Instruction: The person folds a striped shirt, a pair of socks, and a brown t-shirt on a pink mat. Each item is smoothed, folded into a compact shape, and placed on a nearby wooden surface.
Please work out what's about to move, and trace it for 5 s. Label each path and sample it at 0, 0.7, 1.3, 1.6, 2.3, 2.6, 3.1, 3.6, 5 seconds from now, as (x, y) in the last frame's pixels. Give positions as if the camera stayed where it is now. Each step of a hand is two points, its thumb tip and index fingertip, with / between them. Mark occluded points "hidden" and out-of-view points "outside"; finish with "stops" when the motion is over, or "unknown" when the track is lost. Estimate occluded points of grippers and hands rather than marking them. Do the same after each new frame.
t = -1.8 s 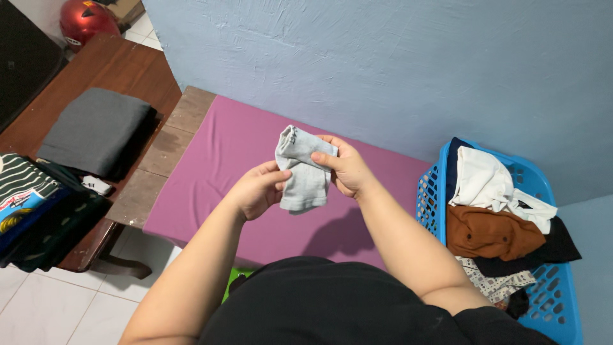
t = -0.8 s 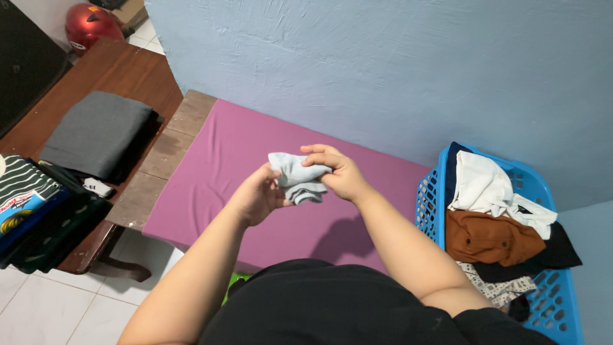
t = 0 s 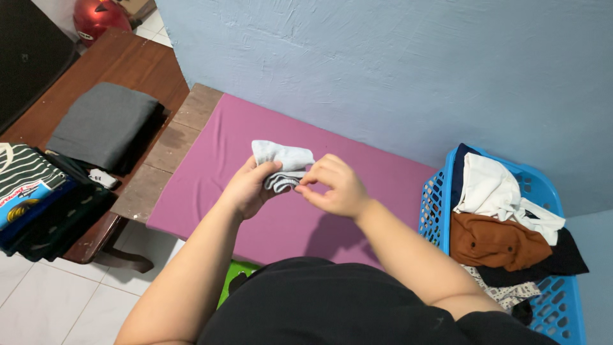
pair of light grey socks: (284, 164) (290, 170) (295, 168) (292, 161) (291, 154) (291, 153) (287, 157) (293, 156) (291, 171)
left hand: (277, 163)/(281, 154) (283, 172)/(274, 147) (294, 169)/(293, 173) (266, 156)/(285, 152) (260, 169)/(283, 146) (262, 173)/(282, 144) (247, 166)/(274, 149) (259, 156)/(276, 143) (271, 161)/(282, 166)
right hand: (301, 189)/(306, 182) (306, 172)/(308, 168) (310, 171)/(312, 165) (316, 183)/(316, 172) (317, 183)/(315, 177) (316, 188)/(323, 173) (309, 179)/(308, 172) (312, 187)/(317, 174) (314, 173)/(314, 165)

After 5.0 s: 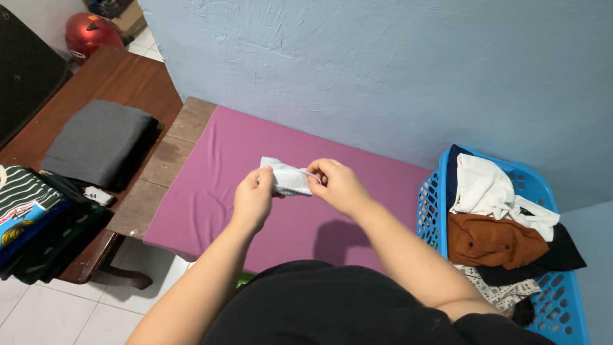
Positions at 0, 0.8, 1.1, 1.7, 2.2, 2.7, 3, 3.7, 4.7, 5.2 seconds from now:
pair of light grey socks: (288, 178) (292, 175) (292, 173) (283, 177) (279, 187) (277, 194) (284, 205) (342, 190) (344, 201) (348, 189)
left hand: (268, 169)/(280, 173) (267, 166)/(284, 168) (266, 167)/(284, 165) (253, 169)/(268, 173) (255, 169)/(265, 175) (253, 167)/(270, 176) (268, 173)/(279, 191) (321, 185)/(323, 186) (326, 179)/(324, 201) (320, 174)/(315, 169)
right hand: (311, 179)/(311, 171) (319, 189)/(315, 177) (313, 179)/(313, 176) (303, 177)/(306, 168) (302, 168)/(308, 164) (297, 172)/(284, 186) (304, 167)/(300, 192) (360, 147)/(359, 178) (361, 153)/(362, 182) (382, 153)/(371, 179)

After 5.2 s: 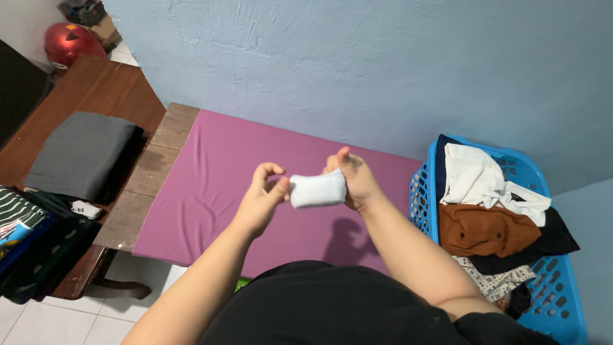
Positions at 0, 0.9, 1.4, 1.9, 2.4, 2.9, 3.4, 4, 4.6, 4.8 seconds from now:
pair of light grey socks: (317, 190) (285, 178) (275, 175) (277, 173) (270, 173) (265, 173) (263, 175) (242, 197) (252, 198) (248, 203)
left hand: (286, 177)/(284, 172) (277, 167)/(282, 159) (264, 163)/(270, 157) (275, 165)/(279, 159) (272, 165)/(274, 161) (261, 164)/(265, 161) (264, 167)/(260, 161) (252, 190)/(245, 183) (265, 212)/(240, 195) (255, 214)/(242, 199)
right hand: (347, 150)/(340, 177) (304, 180)/(303, 176) (298, 192)/(300, 183) (283, 210)/(295, 199) (281, 204)/(290, 197) (276, 202)/(289, 190) (279, 191)/(288, 188) (270, 192)/(270, 184) (251, 191)/(253, 180) (260, 205)/(252, 188)

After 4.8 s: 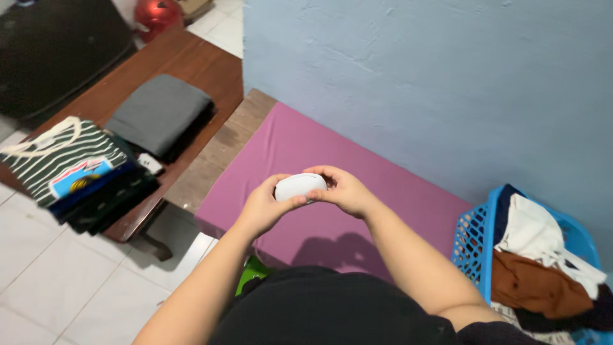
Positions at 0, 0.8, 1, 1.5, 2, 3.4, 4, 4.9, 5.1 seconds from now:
pair of light grey socks: (300, 187) (233, 231) (208, 232) (156, 221) (164, 173) (156, 193) (152, 189) (135, 138) (135, 138)
left hand: (304, 199)/(294, 180) (231, 236)/(215, 234) (198, 241)/(192, 236) (103, 215)/(113, 217) (68, 176)/(62, 173) (100, 179)/(82, 171) (98, 175)/(79, 170) (117, 140)/(114, 128) (172, 153)/(173, 143)
right hand: (311, 192)/(306, 174) (241, 218)/(233, 222) (207, 227)/(202, 222) (133, 215)/(141, 209) (142, 156)/(147, 164) (150, 182)/(157, 185) (150, 175)/(154, 184) (173, 131)/(176, 135) (217, 158)/(220, 160)

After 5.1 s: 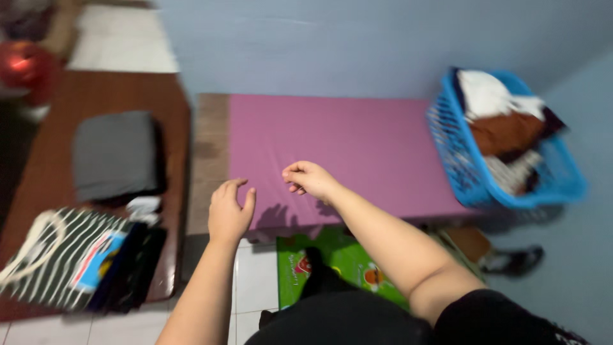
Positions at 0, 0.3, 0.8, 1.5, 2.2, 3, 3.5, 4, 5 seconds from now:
brown t-shirt: (504, 133) (504, 133) (504, 133) (504, 133) (514, 159) (564, 197) (521, 158) (439, 164) (323, 231)
left hand: (253, 191)/(245, 181) (373, 183)/(365, 173) (538, 171)/(528, 163) (568, 136)/(559, 128) (560, 141)/(540, 136) (603, 144)/(604, 137) (603, 82)/(608, 87) (517, 109)/(511, 107) (358, 296)/(343, 296)
right hand: (286, 173)/(284, 174) (411, 184)/(407, 182) (579, 197)/(569, 196) outside/(602, 162) (591, 142)/(599, 125) outside outside (587, 154)/(563, 139) (419, 185)/(398, 202)

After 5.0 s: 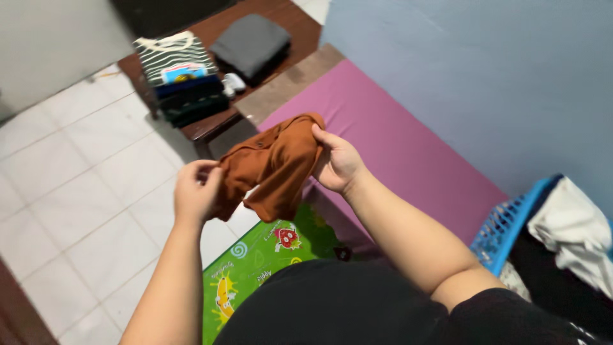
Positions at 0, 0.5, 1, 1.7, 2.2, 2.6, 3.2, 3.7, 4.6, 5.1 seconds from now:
brown t-shirt: (275, 165) (273, 192) (264, 201) (256, 203) (250, 167) (162, 176) (228, 227) (296, 200) (255, 198) (287, 214)
left hand: (221, 170)/(216, 165) (269, 203)/(259, 188) (257, 186)/(272, 191) (210, 224)/(196, 219) (246, 158)/(230, 136) (78, 190)/(75, 124) (184, 247)/(115, 272) (273, 203)/(255, 191) (197, 244)/(191, 237) (242, 228)/(228, 230)
right hand: (317, 125)/(295, 125) (289, 138)/(271, 146) (286, 211)/(263, 184) (276, 134)/(263, 134) (272, 130)/(250, 122) (288, 209)/(272, 181) (277, 163)/(262, 168) (271, 175)/(259, 185) (280, 139)/(268, 143) (284, 189)/(272, 192)

